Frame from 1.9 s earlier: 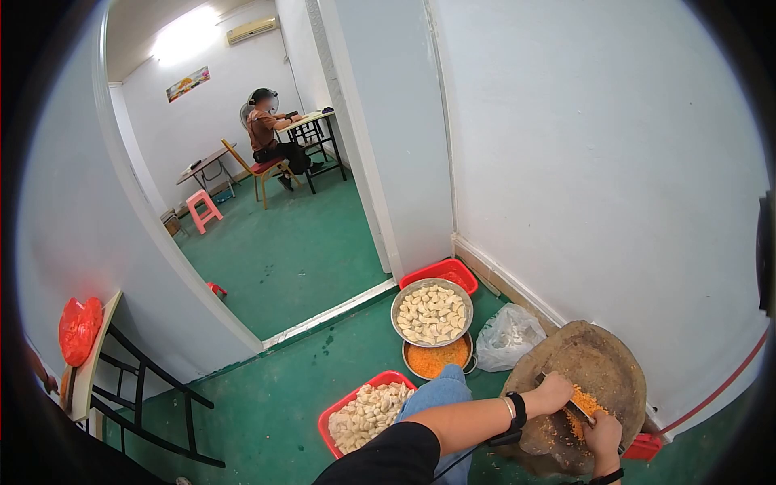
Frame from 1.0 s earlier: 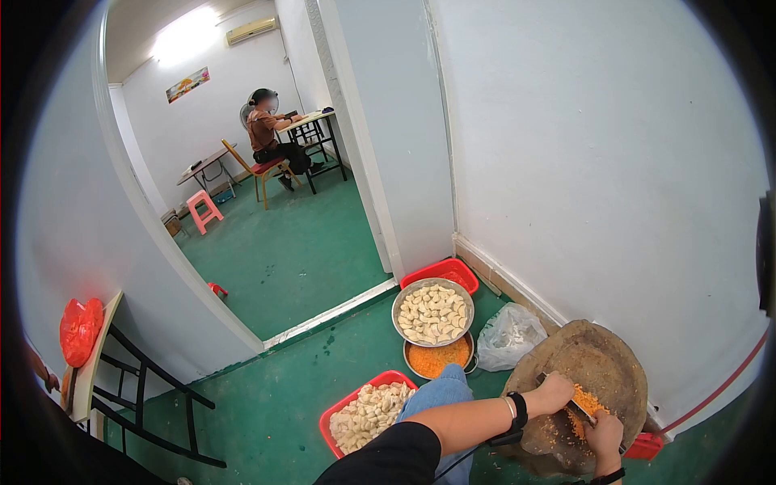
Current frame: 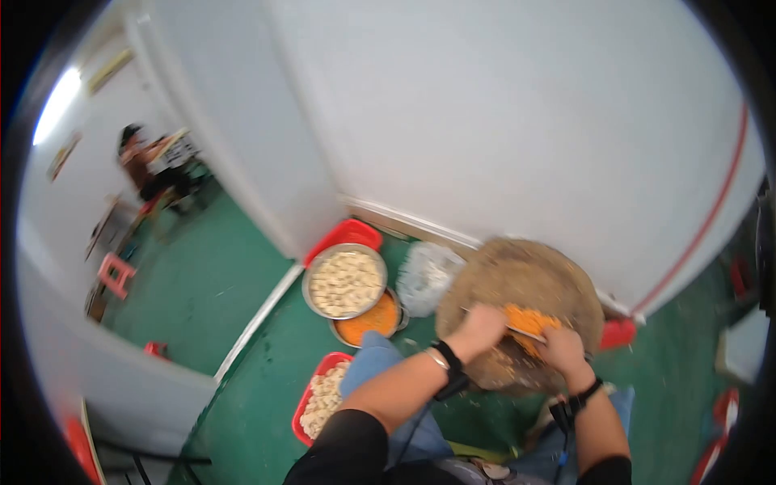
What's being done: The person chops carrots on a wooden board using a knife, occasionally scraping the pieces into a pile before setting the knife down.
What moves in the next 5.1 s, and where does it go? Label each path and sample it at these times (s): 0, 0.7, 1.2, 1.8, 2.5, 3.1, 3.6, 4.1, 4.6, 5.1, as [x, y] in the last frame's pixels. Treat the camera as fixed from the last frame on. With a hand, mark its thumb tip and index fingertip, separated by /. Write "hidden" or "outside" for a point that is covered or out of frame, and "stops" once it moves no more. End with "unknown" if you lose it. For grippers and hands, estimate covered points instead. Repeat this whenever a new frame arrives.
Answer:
steel cleaver knife: [524, 332] [530, 308] [532, 309] [530, 311] [533, 313] [534, 314] [534, 314] [528, 316] [532, 311] [535, 307]
left hand: [498, 326]/[494, 327] [506, 299]/[503, 301] [504, 300]/[505, 300] [503, 303]/[505, 302] [506, 302]/[505, 304] [509, 308]/[508, 306] [509, 306]/[508, 304] [501, 309]/[503, 306] [507, 302]/[508, 302] [509, 300]/[510, 298]
right hand: [536, 343]/[544, 340] [542, 317]/[550, 315] [545, 319]/[552, 317] [546, 322]/[551, 320] [547, 322]/[551, 319] [551, 323]/[554, 322] [550, 324]/[553, 323] [544, 325]/[547, 325] [548, 321]/[551, 319] [548, 316]/[552, 316]

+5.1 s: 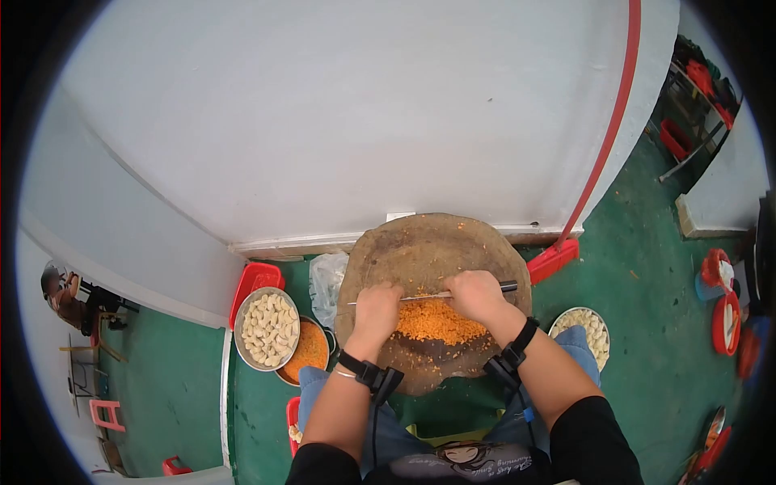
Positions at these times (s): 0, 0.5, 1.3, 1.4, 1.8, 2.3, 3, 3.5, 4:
left hand: [397, 301]/[396, 299] [400, 306]/[399, 305] [406, 305]/[406, 302] [406, 306]/[406, 304] [406, 307]/[405, 306] [399, 290]/[403, 287] [406, 315]/[404, 309] stops
right hand: [449, 297]/[455, 294] [457, 300]/[459, 297] [464, 299]/[465, 296] [464, 301]/[465, 298] [462, 301]/[465, 297] [464, 283]/[463, 283] [460, 304]/[459, 299] stops

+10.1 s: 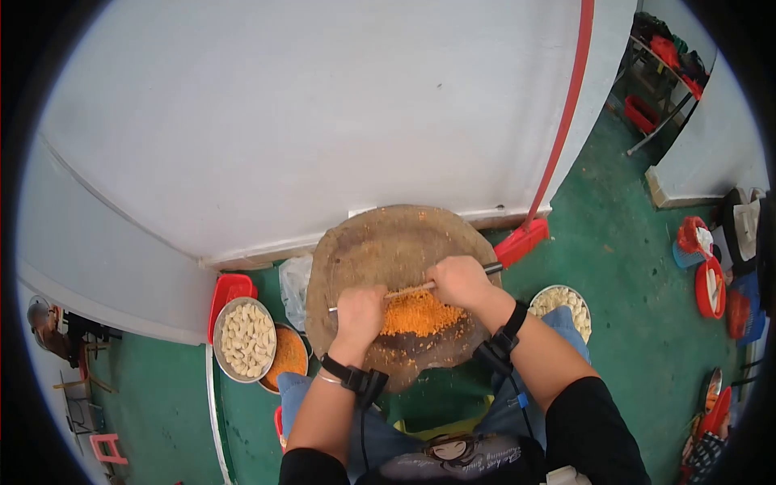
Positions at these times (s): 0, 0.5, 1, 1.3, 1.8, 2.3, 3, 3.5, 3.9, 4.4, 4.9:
steel cleaver knife: [413, 289] [415, 293] [421, 295] [425, 291] [431, 291] [441, 294] [437, 296] [439, 301] [440, 306] [435, 301] [436, 294]
left hand: [387, 300]/[380, 300] [386, 304]/[381, 305] [395, 308]/[389, 305] [399, 302]/[391, 301] [404, 303]/[397, 300] [413, 306]/[407, 304] [408, 303]/[402, 303] [408, 306]/[405, 304] [407, 311]/[407, 307] [406, 306]/[403, 303] [399, 308]/[393, 306]
right hand: [440, 288]/[440, 287] [441, 291]/[440, 289] [446, 293]/[446, 291] [452, 290]/[451, 289] [458, 291]/[457, 288] [466, 296]/[466, 293] [462, 296]/[463, 295] [465, 307]/[465, 306] [463, 312]/[465, 308] [457, 306]/[460, 300] [463, 296]/[466, 291]

